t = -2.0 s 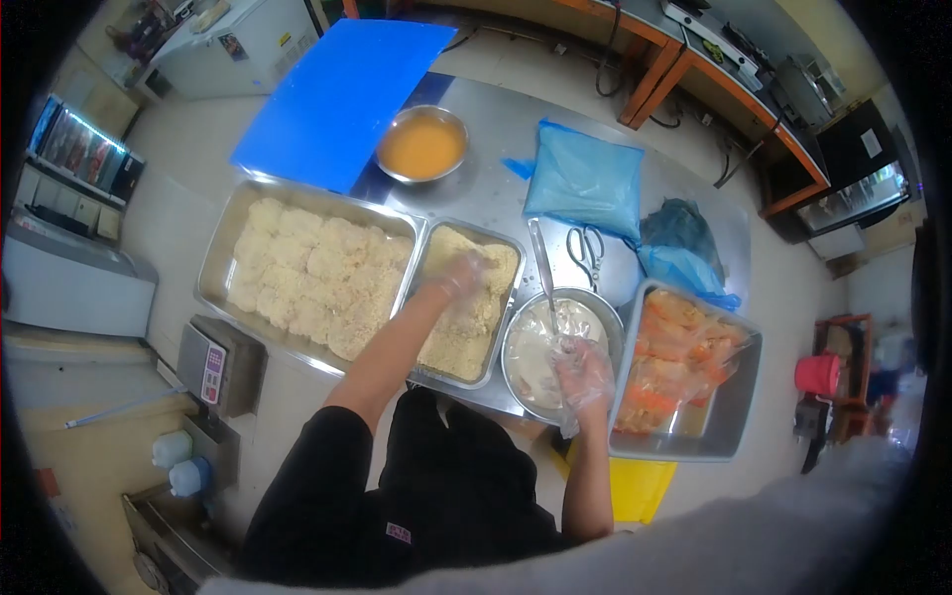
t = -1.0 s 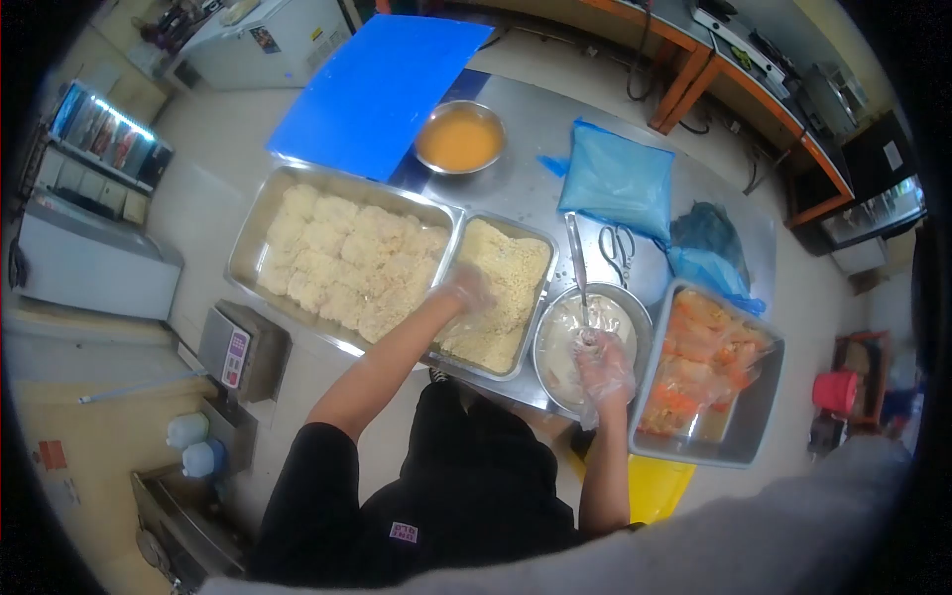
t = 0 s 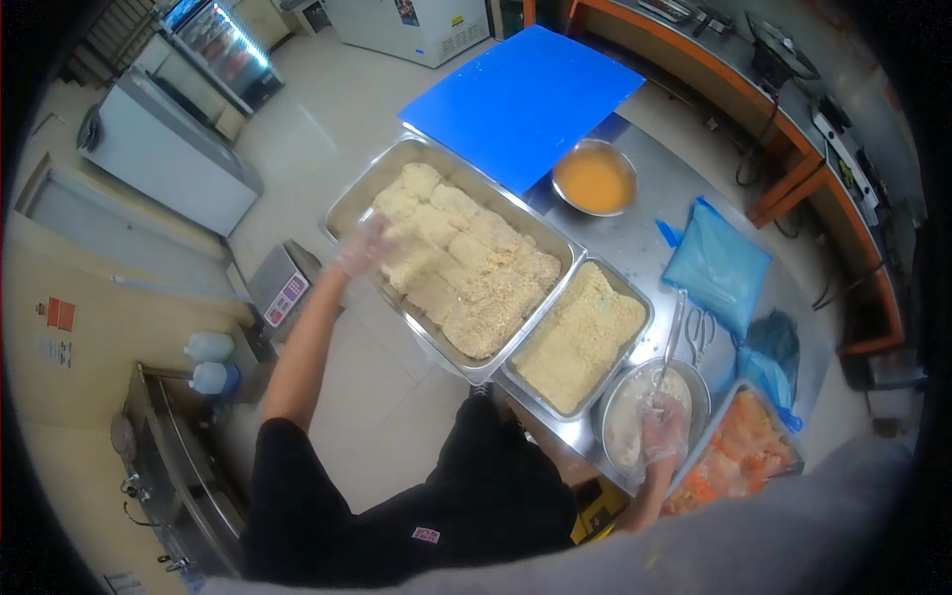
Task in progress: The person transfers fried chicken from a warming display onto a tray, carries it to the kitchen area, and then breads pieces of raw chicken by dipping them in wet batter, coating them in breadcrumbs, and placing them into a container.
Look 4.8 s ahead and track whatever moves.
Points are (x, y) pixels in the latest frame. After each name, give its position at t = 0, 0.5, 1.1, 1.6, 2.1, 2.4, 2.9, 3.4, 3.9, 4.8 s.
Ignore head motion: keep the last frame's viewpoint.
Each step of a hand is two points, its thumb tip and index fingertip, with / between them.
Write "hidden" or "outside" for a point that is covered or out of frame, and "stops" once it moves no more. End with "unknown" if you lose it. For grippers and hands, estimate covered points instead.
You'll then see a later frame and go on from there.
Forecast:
coated chicken piece: hidden hidden hidden hidden (662, 393) (669, 412) (667, 398) (666, 401) (665, 403) (652, 420)
left hand: (402, 240)/(387, 228) (374, 222)/(357, 214) (546, 319)/(536, 276) (558, 379)/(559, 353) (556, 377)/(558, 354) stops
right hand: (645, 413)/(656, 400) (642, 406)/(654, 393) (642, 442)/(646, 437) (650, 439)/(659, 435) (662, 390)/(667, 381) (668, 404)/(676, 399) (672, 392)/(673, 385) (668, 399)/(673, 394) (667, 402)/(674, 391) (640, 422)/(657, 412)

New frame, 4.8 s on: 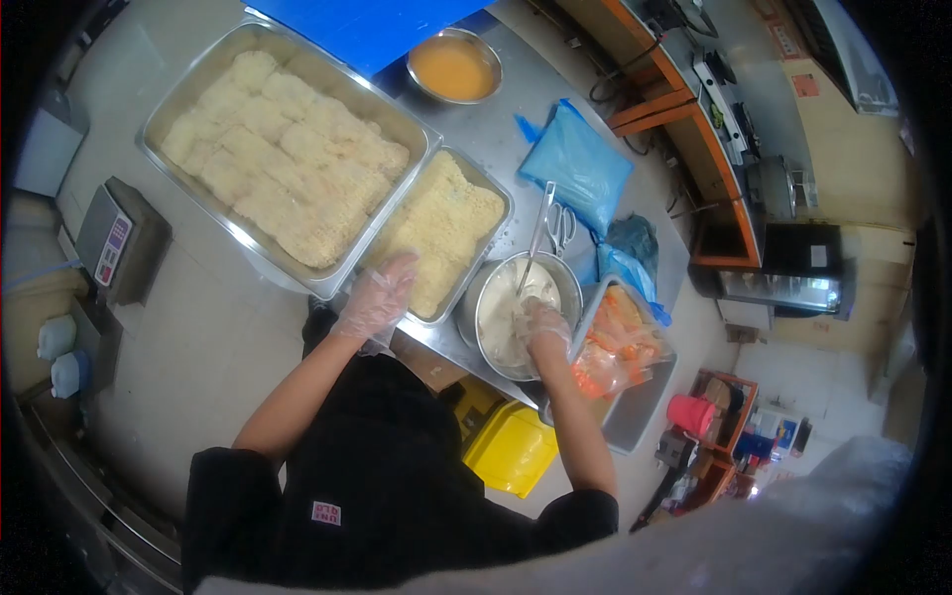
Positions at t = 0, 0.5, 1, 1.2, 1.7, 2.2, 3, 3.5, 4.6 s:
coated chicken piece: (525, 317) (558, 316) (531, 307) (537, 306) (538, 306) (535, 316) (548, 321) (538, 316) (437, 212)
left hand: (411, 277)/(415, 256) (412, 277)/(414, 259) (410, 275)/(414, 258) (411, 277)/(414, 258) (410, 278)/(414, 257) (426, 287)/(429, 263) (453, 280)/(452, 239) (425, 301)/(416, 251) (421, 292)/(391, 236)
right hand: (514, 320)/(528, 308) (578, 328)/(580, 312) (553, 312)/(561, 306) (542, 315)/(554, 311) (553, 309)/(567, 297) (546, 334)/(546, 319) (571, 341)/(583, 323) (558, 336)/(567, 317) (507, 288)/(513, 261)

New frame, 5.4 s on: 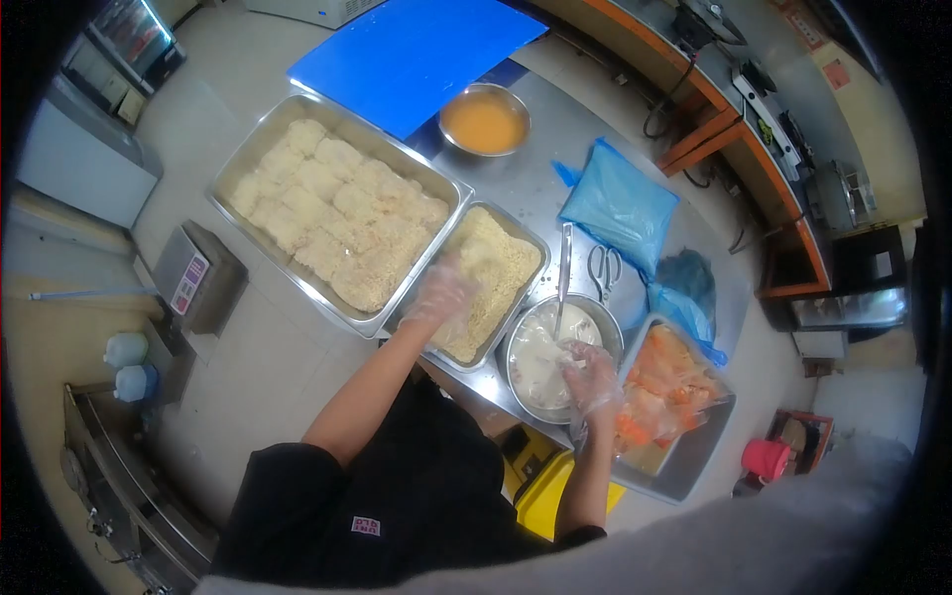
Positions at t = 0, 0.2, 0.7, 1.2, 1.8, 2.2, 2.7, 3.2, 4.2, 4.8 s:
coated chicken piece: (478, 262) (478, 262) (478, 262) (478, 262) (480, 264) (482, 265) (484, 267) (496, 254) hidden (475, 268)
left hand: (471, 293)/(456, 256) (451, 316)/(450, 282) (475, 282)/(465, 246) (492, 330)/(502, 292) (489, 293)/(493, 266) (501, 295)/(504, 250) (484, 275)/(500, 258) (517, 277)/(522, 248) (511, 300)/(517, 267) (488, 261)/(475, 263)
right hand: (564, 367)/(575, 346) (563, 367)/(573, 347) (556, 370)/(564, 351) (562, 373)/(572, 358) (554, 374)/(566, 360) (551, 373)/(563, 359) (563, 380)/(575, 365) (566, 383)/(575, 370) (555, 372)/(565, 357) (556, 375)/(568, 361)

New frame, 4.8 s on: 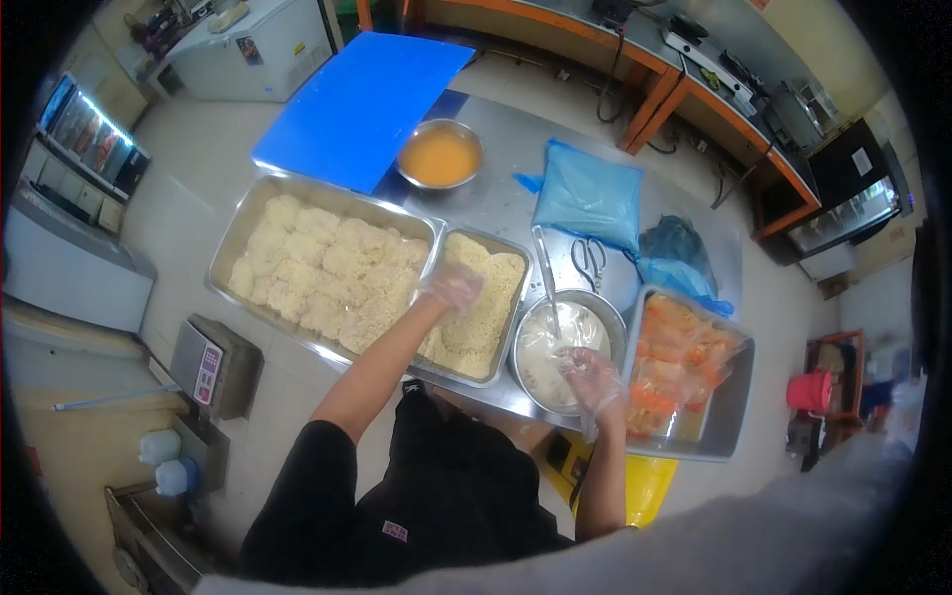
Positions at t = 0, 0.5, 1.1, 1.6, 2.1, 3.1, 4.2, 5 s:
coated chicken piece: (467, 293) (469, 303) (471, 316) (445, 296) (254, 245) hidden hidden hidden
left hand: (476, 283)/(465, 289) (502, 301)/(501, 274) (475, 328)/(467, 304) (466, 316)/(453, 287) (262, 235)/(249, 225) (433, 275)/(438, 268) (455, 329)/(458, 315) (456, 331)/(460, 318)
right hand: (563, 369)/(572, 354) (560, 363)/(566, 350) (574, 360)/(582, 347) (579, 358)/(583, 343) (598, 338)/(599, 325) (585, 366)/(591, 355) (580, 347)/(588, 347) (590, 355)/(601, 353)

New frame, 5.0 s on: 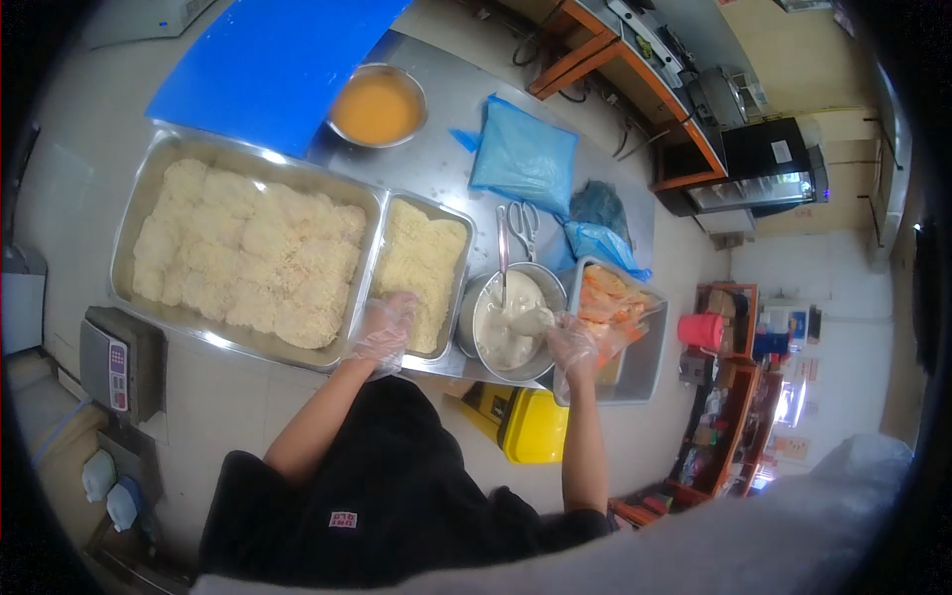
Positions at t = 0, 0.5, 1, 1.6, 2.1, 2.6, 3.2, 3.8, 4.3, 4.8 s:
battered chicken piece: (531, 321) (505, 328) (502, 333) (508, 333) (503, 329) (508, 331) (509, 320) (528, 310) (515, 327) (537, 313)
left hand: (410, 312)/(411, 297) (408, 312)/(410, 301) (411, 314)/(413, 300) (410, 311)/(411, 300) (412, 313)/(412, 302) (411, 310)/(411, 299) (410, 313)/(411, 298) (451, 287)/(447, 256) (444, 294)/(432, 259) (453, 279)/(444, 242)
right hand: (546, 331)/(552, 325) (515, 336)/(523, 323) (500, 346)/(508, 331) (519, 343)/(522, 335) (511, 342)/(511, 328) (524, 343)/(525, 328) (512, 325)/(522, 316) (553, 317)/(558, 302) (538, 337)/(542, 328) (561, 337)/(567, 317)

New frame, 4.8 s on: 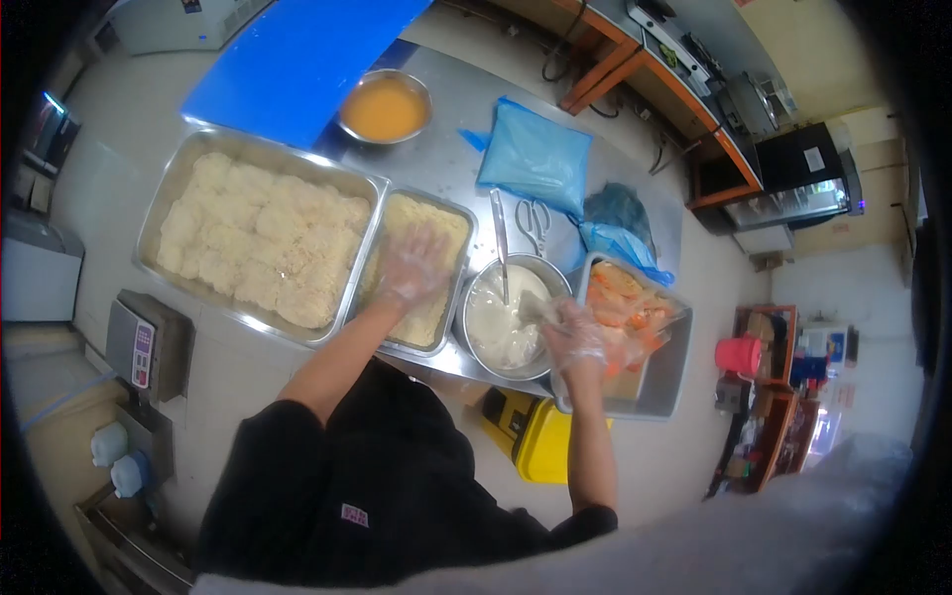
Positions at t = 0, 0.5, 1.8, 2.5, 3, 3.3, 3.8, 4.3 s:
battered chicken piece: (537, 308) (537, 298) (536, 300) (526, 304) (489, 238) (412, 248) stops
left hand: (448, 268)/(441, 231) (432, 311)/(425, 272) (412, 325)/(398, 287) (407, 317)/(388, 279) (407, 317)/(377, 275) (402, 313)/(370, 275) (521, 380)/(510, 365) (517, 358)/(527, 348)
right hand: (551, 326)/(560, 305) (555, 315)/(563, 296) (555, 317)/(564, 298) (541, 319)/(549, 304) (502, 262)/(500, 242) (467, 301)/(464, 271) (518, 316)/(564, 299) (519, 310)/(555, 299)

